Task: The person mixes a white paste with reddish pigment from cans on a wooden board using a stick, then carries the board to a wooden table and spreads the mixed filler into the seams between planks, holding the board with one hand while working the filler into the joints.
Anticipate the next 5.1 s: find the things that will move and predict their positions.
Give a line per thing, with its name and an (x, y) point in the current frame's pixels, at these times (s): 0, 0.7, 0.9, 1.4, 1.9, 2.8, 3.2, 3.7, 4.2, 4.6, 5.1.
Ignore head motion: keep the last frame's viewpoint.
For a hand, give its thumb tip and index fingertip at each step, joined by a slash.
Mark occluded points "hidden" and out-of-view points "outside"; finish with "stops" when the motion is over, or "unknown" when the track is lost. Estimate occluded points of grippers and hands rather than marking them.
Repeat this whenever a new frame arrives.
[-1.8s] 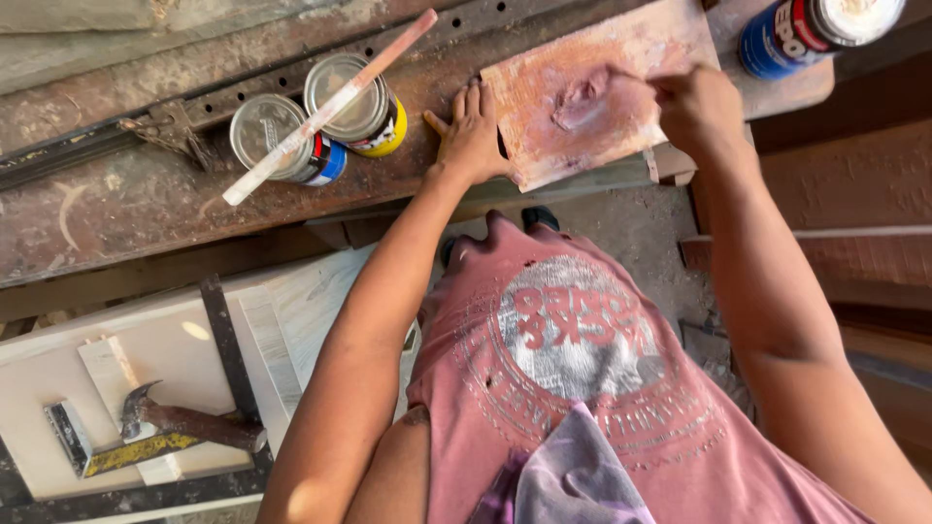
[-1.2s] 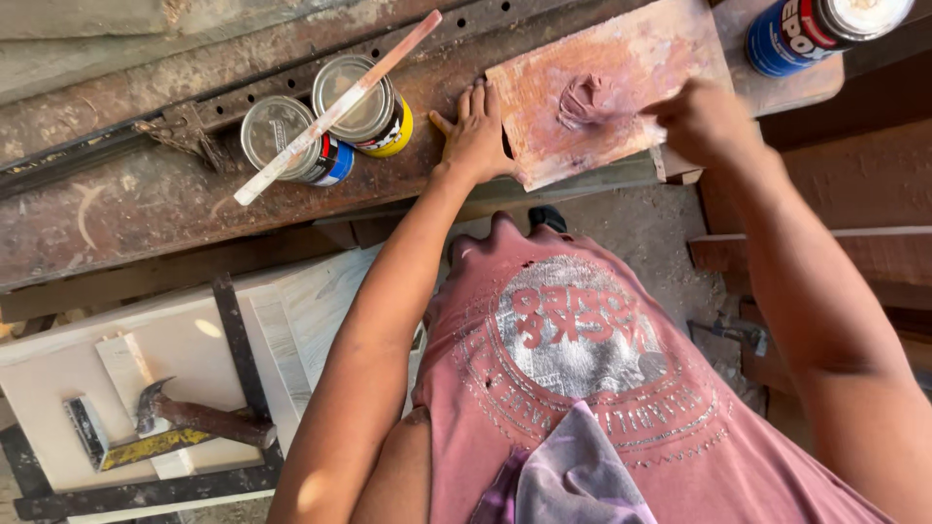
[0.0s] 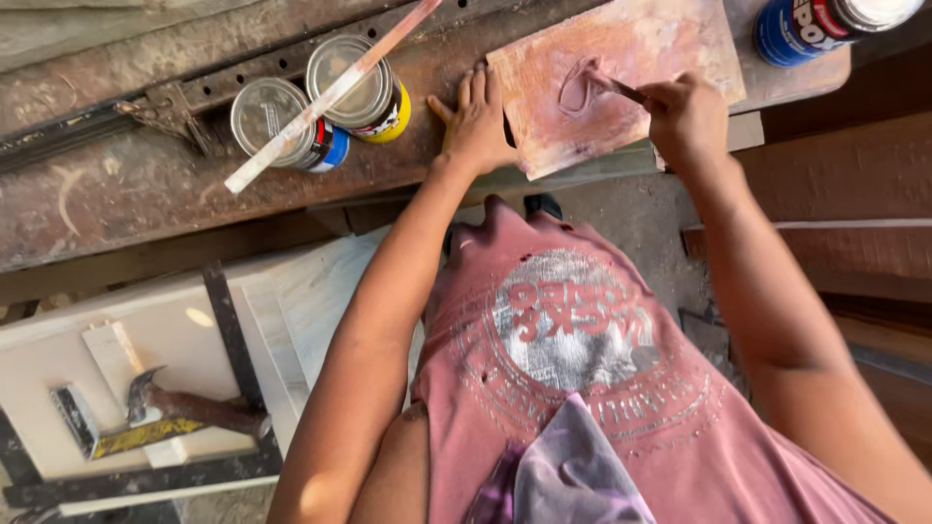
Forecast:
small knife with dark handle: (623, 90) (607, 97) (604, 112) (626, 76) (604, 114) (616, 113) (602, 116) (648, 82) (637, 75) (563, 130) (599, 110)
right hand: (642, 112)/(633, 101) (622, 131)/(617, 119) (619, 139)/(610, 124) (625, 122)/(616, 107) (636, 136)/(627, 117) (639, 126)/(626, 106) (623, 126)/(610, 112) (655, 95)/(643, 84) (641, 98)/(632, 85) (597, 141)/(586, 128) (604, 137)/(600, 121)

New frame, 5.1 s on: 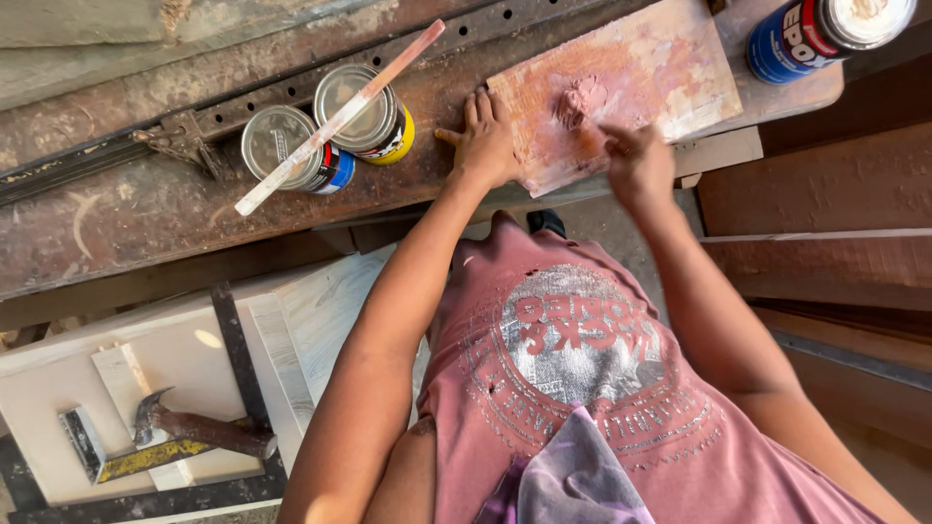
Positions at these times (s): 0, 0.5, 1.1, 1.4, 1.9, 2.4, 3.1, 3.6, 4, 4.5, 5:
stained wooden mixing board: (613, 95) (613, 95) (613, 95) (613, 95) (613, 95) (613, 95) (611, 110) (440, 463) outside outside outside
small knife with dark handle: (596, 128) (582, 148) (597, 102) (603, 121) (577, 138) (601, 127) (598, 141) (450, 348) outside outside outside
left hand: (523, 172)/(490, 91) (519, 176)/(489, 94) (516, 163)/(485, 88) (515, 171)/(485, 92) (517, 172)/(484, 86) (512, 185)/(477, 151) (539, 210)/(535, 198) (499, 433)/(460, 432) outside outside outside
right hand: (602, 153)/(597, 138) (605, 159)/(597, 137) (613, 145)/(603, 128) (613, 150)/(604, 132) (604, 162)/(597, 145) (632, 151)/(625, 133) (632, 146)/(609, 139) (464, 334)/(451, 351) outside outside outside

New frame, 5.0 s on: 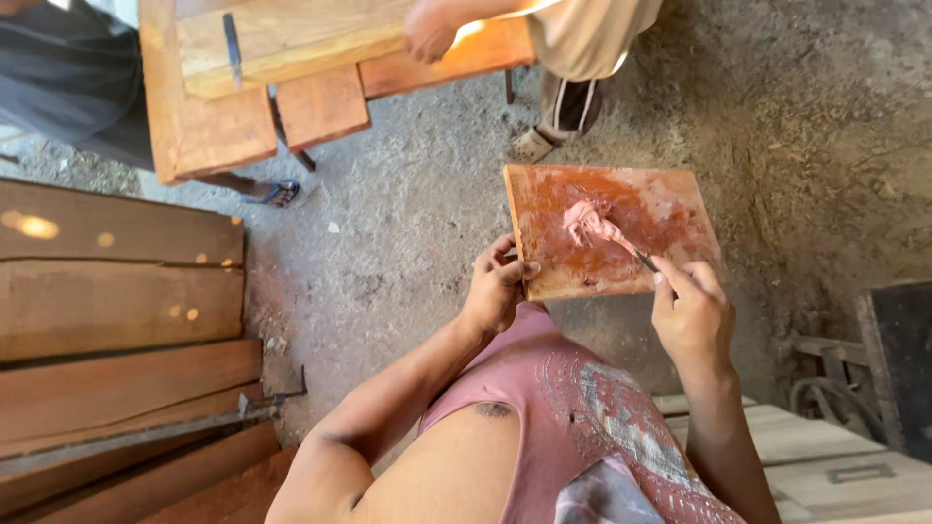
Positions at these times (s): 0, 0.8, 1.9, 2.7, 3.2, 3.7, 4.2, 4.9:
stained wooden mixing board: (612, 231) (878, 18) outside outside outside outside outside outside
small knife with dark handle: (636, 253) (913, 74) outside outside outside outside outside outside
left hand: (532, 269)/(535, 236) (750, 84)/(755, 63) outside outside outside outside outside outside
right hand: (655, 277)/(653, 259) (926, 96)/(925, 78) outside outside outside outside outside outside

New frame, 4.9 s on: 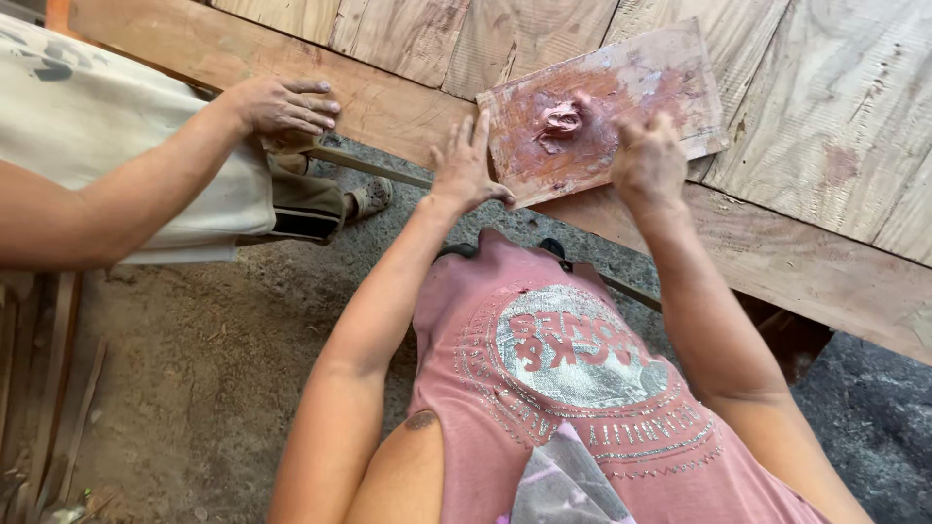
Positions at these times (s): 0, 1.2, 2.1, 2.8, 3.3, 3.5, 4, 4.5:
stained wooden mixing board: (601, 114) (527, 113) stops
small knife with dark handle: (609, 119) (612, 148) (606, 139) (567, 167) (584, 157) (560, 138) (568, 161) (570, 137)
left hand: (518, 201)/(482, 102) (505, 203)/(488, 119) (500, 201)/(481, 118) (500, 199)/(480, 112) (501, 205)/(478, 116) (503, 204)/(477, 111) (499, 210)/(473, 115) (493, 190)/(469, 104)
right hand: (622, 138)/(612, 124) (618, 188)/(618, 167) (604, 170)/(602, 152) (585, 173)/(582, 152) (591, 167)/(586, 154) (591, 159)/(587, 149) (601, 176)/(584, 168) (590, 162)/(580, 152)

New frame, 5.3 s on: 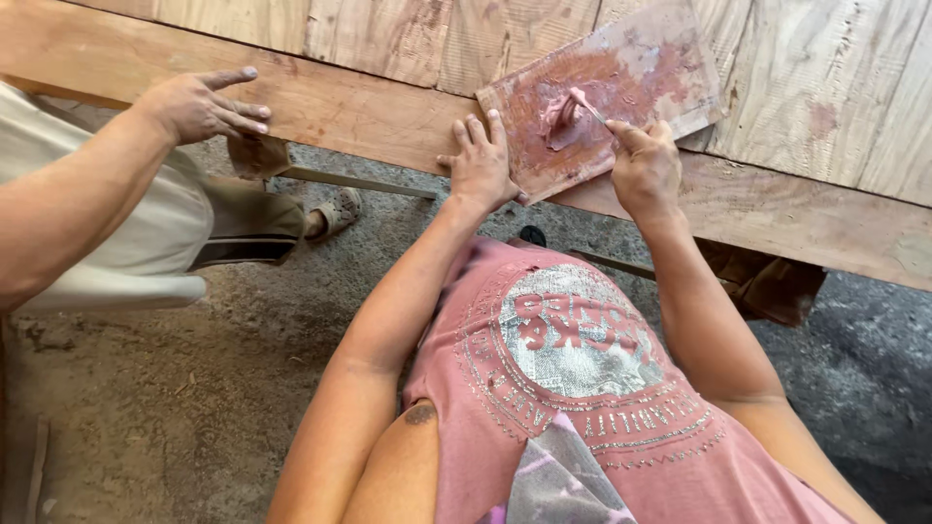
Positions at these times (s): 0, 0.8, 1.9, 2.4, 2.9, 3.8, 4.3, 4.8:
small knife with dark handle: (596, 114) (575, 141) (567, 157) (563, 165) (599, 121) (596, 108) (620, 81) (653, 155)
left hand: (527, 202)/(490, 110) (519, 193)/(484, 101) (508, 199)/(474, 110) (505, 201)/(469, 111) (506, 201)/(470, 110) (491, 195)/(458, 104) (485, 193)/(434, 99) (435, 166)/(393, 116)
right hand: (603, 155)/(597, 147) (596, 161)/(586, 148) (596, 170)/(593, 145) (592, 167)/(584, 151) (611, 153)/(601, 132) (614, 134)/(607, 109) (634, 133)/(631, 110) (653, 176)/(655, 172)

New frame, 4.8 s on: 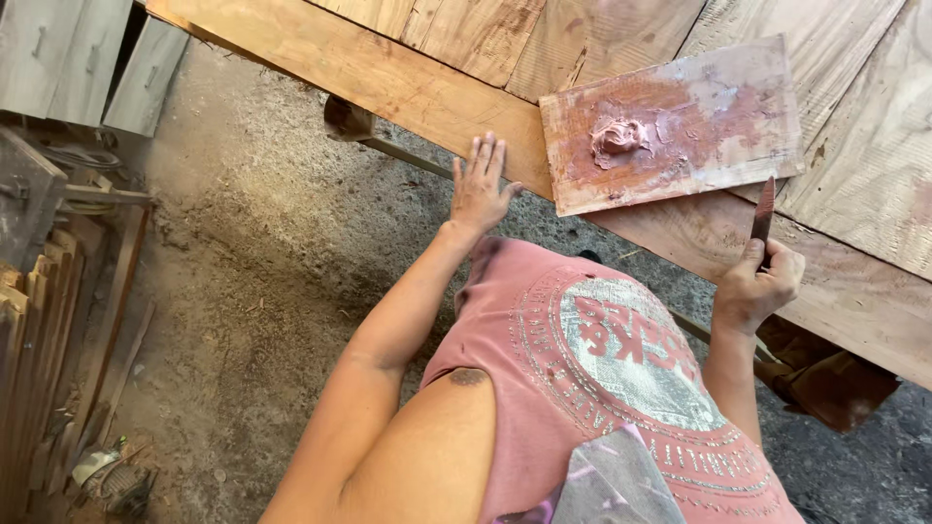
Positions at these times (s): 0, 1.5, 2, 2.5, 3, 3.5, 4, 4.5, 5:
stained wooden mixing board: (671, 128) (677, 145) (698, 128) (868, 37) (758, 127) stops
small knife with dark handle: (763, 218) (799, 217) (776, 216) (772, 220) (770, 214) (834, 339) (693, 309) (785, 323) (757, 362)
left hand: (534, 181)/(508, 128) (540, 202)/(542, 143) (561, 200)/(545, 129) (647, 94)/(642, 26) (600, 176)/(607, 124) (605, 172)/(610, 112) (600, 172)/(611, 114) (595, 174)/(605, 116) (592, 175)/(602, 118)
right hand: (757, 240)/(760, 236) (793, 229)/(796, 242) (771, 236)/(775, 247) (763, 237)/(770, 247) (768, 242)/(779, 248) (799, 333)/(839, 326) (685, 322)/(719, 312) (751, 331)/(793, 335) (732, 377)/(753, 370)

